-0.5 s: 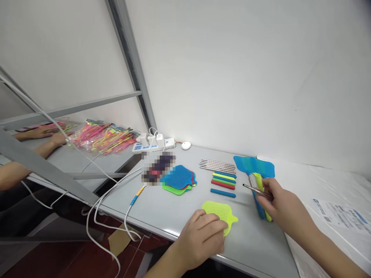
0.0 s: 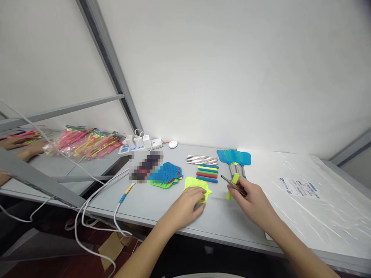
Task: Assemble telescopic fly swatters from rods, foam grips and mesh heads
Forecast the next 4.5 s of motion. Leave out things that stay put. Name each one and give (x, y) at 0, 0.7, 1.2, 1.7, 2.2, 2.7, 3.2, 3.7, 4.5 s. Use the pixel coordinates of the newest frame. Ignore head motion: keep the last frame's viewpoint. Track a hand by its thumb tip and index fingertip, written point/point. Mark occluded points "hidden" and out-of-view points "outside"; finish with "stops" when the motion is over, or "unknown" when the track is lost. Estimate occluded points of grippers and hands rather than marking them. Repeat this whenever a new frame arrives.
neon yellow foam grip: (232, 186) (230, 185) (212, 203) (213, 207) (209, 204) (212, 208) (200, 204) (184, 202) (192, 196)
telescopic metal rod: (234, 185) (235, 182) (260, 189) (258, 190) (252, 186) (261, 200) (233, 197) (215, 208) (215, 203)
left hand: (204, 205)/(208, 203) (224, 189)/(225, 202) (208, 197)/(204, 215) (210, 201)/(203, 217) (206, 199)/(200, 214) (210, 200)/(206, 217) (196, 195)/(191, 211) (180, 184)/(181, 198) (184, 179)/(198, 192)
right hand: (230, 187)/(241, 195) (229, 186)/(230, 191) (267, 171)/(258, 182) (264, 175)/(254, 184) (255, 172)/(248, 183) (255, 185)/(247, 197) (247, 185)/(239, 189) (220, 211)/(215, 207) (219, 204)/(217, 208)

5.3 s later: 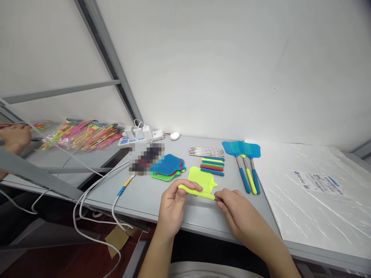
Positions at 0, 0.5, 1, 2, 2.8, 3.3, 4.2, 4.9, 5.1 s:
neon yellow mesh swatter head: (202, 179) (202, 179) (202, 179) (202, 179) (202, 179) (202, 179) (202, 179) (201, 196) (204, 201)
neon yellow foam grip: (197, 192) (186, 195) (202, 195) (204, 197) (213, 193) (206, 180) hidden hidden hidden
telescopic metal rod: (218, 198) (207, 197) (225, 194) (226, 198) hidden hidden (196, 200) (185, 194) (184, 196)
left hand: (182, 188)/(192, 189) (166, 192)/(178, 191) (188, 195)/(182, 207) (188, 156)/(209, 174) (193, 153)/(215, 174) (215, 151)/(212, 167) (193, 207)/(190, 217) (186, 197)/(190, 195) (186, 196)/(189, 203)
right hand: (220, 204)/(215, 205) (210, 198)/(206, 205) (227, 196)/(221, 198) (227, 199)/(234, 206) (232, 197)/(239, 202) (217, 181)/(225, 185) (207, 193)/(215, 210) (205, 221)/(206, 208) (205, 221)/(212, 210)

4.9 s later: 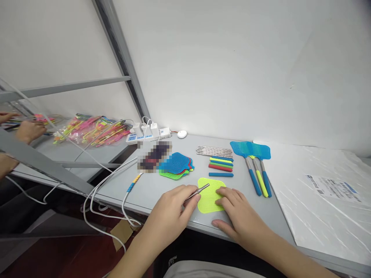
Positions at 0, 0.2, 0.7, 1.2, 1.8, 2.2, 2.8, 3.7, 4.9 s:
neon yellow mesh swatter head: (211, 195) (215, 201) (217, 193) (272, 172) (268, 176) (270, 177) (268, 181) (272, 182) (324, 190)
neon yellow foam grip: hidden hidden (177, 228) (215, 219) (207, 227) (206, 228) (207, 238) (214, 252) (179, 209)
telescopic metal rod: (197, 193) (196, 195) (198, 194) (234, 192) (236, 196) (237, 199) (240, 205) (241, 217) (245, 198)
left hand: (198, 196)/(201, 194) (199, 195)/(201, 202) (201, 189)/(202, 201) (236, 188)/(237, 198) (239, 195)/(239, 202) (240, 198)/(240, 205) (243, 204)/(246, 216) (245, 205)/(256, 224) (229, 206)/(223, 209)
right hand: (215, 221)/(216, 208) (215, 221)/(222, 210) (216, 205)/(219, 178) (282, 168)/(276, 166) (274, 179)/(263, 179) (274, 178)/(264, 180) (268, 182)/(261, 185) (256, 197)/(257, 201) (286, 192)/(265, 197)

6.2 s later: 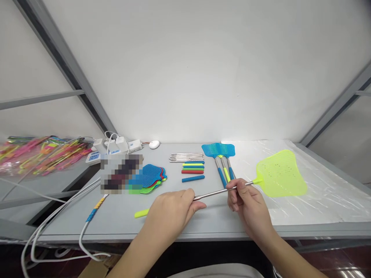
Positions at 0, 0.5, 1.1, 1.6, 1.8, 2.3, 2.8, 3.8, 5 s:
neon yellow mesh swatter head: (281, 174) (354, 165) (329, 168) (317, 173) (326, 177) (323, 182) (320, 177) (320, 135) (311, 141)
neon yellow foam grip: (145, 212) (121, 188) (100, 203) (80, 228) (70, 227) outside (7, 254) (143, 175) (159, 167)
telescopic metal rod: (212, 194) (228, 177) (221, 183) (225, 192) (228, 192) (187, 209) (178, 208) (250, 163) (246, 164)
left hand: (203, 203)/(188, 207) (172, 181)/(158, 190) (195, 218)/(207, 209) (136, 207)/(153, 208) (126, 207)/(141, 212) (178, 206)/(195, 205) (163, 206)/(176, 202) (163, 171)/(171, 170) (169, 163)/(177, 167)
right hand: (239, 181)/(227, 188) (306, 161)/(296, 170) (253, 172)/(245, 180) (261, 176)/(257, 184) (274, 175)/(274, 180) (251, 189)/(241, 197) (272, 178)/(262, 184) (256, 161)/(250, 166) (234, 164)/(227, 170)

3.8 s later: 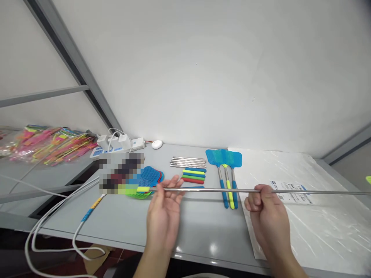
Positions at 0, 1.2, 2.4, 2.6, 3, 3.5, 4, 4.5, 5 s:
neon yellow mesh swatter head: (369, 180) (365, 204) (339, 211) (326, 226) (319, 239) (292, 211) (248, 215) (265, 187) (230, 146)
neon yellow foam grip: (136, 189) (154, 180) (139, 187) (145, 192) (138, 193) (133, 192) (171, 195) (195, 205) (233, 193)
telescopic metal rod: (258, 191) (253, 198) (230, 199) (225, 205) (215, 210) (202, 197) (204, 203) (224, 196) (232, 177)
left hand: (159, 184)/(167, 183) (165, 177)/(174, 181) (147, 183)/(154, 185) (158, 188)/(166, 192) (146, 188)/(155, 191) (142, 187)/(153, 190) (185, 191)/(197, 199) (198, 207)/(196, 199) (229, 203)/(234, 217)
right hand: (266, 186)/(258, 190) (238, 191)/(229, 194) (249, 199)/(248, 198) (232, 205)/(231, 203) (234, 211)/(225, 202) (274, 201)/(255, 189) (228, 200)/(210, 189) (239, 183)/(230, 184) (226, 186)/(225, 180)

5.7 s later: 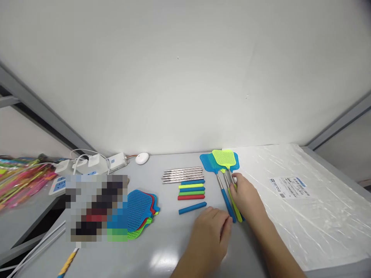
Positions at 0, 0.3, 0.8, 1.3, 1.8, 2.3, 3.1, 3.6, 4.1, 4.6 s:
left hand: (228, 220)/(231, 230) (231, 223)/(235, 228) (229, 218)/(230, 205) (230, 217)/(231, 201) (229, 216)/(232, 200) (230, 216)/(232, 200) (231, 216)/(233, 201) (213, 212)/(214, 199) (181, 224)/(184, 214) (178, 224)/(184, 219)
right hand: (235, 184)/(232, 177) (232, 183)/(229, 177) (235, 187)/(232, 181) (234, 187)/(232, 182) (235, 190)/(231, 185) (235, 191)/(232, 185) (235, 191)/(232, 186) (230, 188)/(228, 182) (192, 169)/(191, 171) (180, 169)/(180, 172)

